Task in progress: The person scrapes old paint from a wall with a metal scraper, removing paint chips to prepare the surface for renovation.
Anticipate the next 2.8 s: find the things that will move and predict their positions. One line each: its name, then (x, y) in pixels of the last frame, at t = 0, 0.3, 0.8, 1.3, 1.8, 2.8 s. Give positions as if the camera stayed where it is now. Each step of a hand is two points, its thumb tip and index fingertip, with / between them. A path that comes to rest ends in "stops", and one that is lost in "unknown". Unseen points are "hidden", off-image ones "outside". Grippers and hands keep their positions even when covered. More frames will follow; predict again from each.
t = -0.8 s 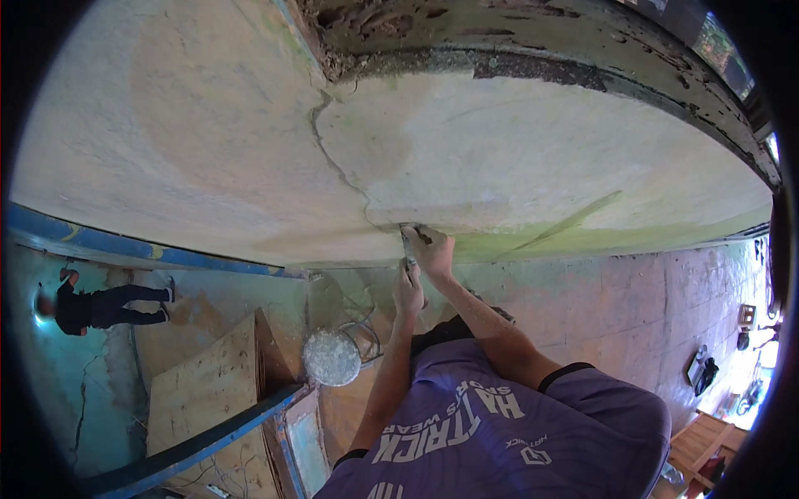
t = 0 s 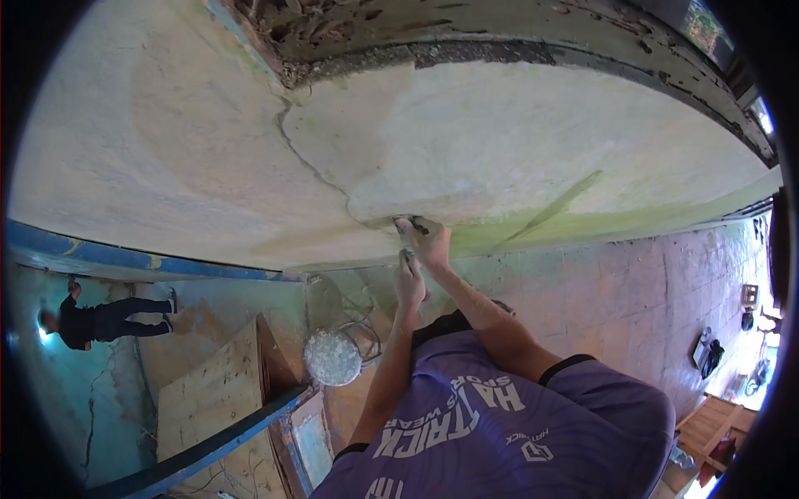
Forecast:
metal scraper: (407, 226) (422, 231) (410, 233) (415, 235) (440, 241) (446, 235)
left hand: (417, 263)/(412, 256) (418, 267)/(410, 260) (419, 264)/(414, 259) (420, 267)/(413, 262) (433, 277)/(428, 273) (444, 274)/(436, 270)
right hand: (408, 224)/(415, 233) (417, 228)/(424, 236) (412, 227)/(419, 230) (419, 230)/(424, 234) (435, 235)/(443, 244) (446, 234)/(451, 237)

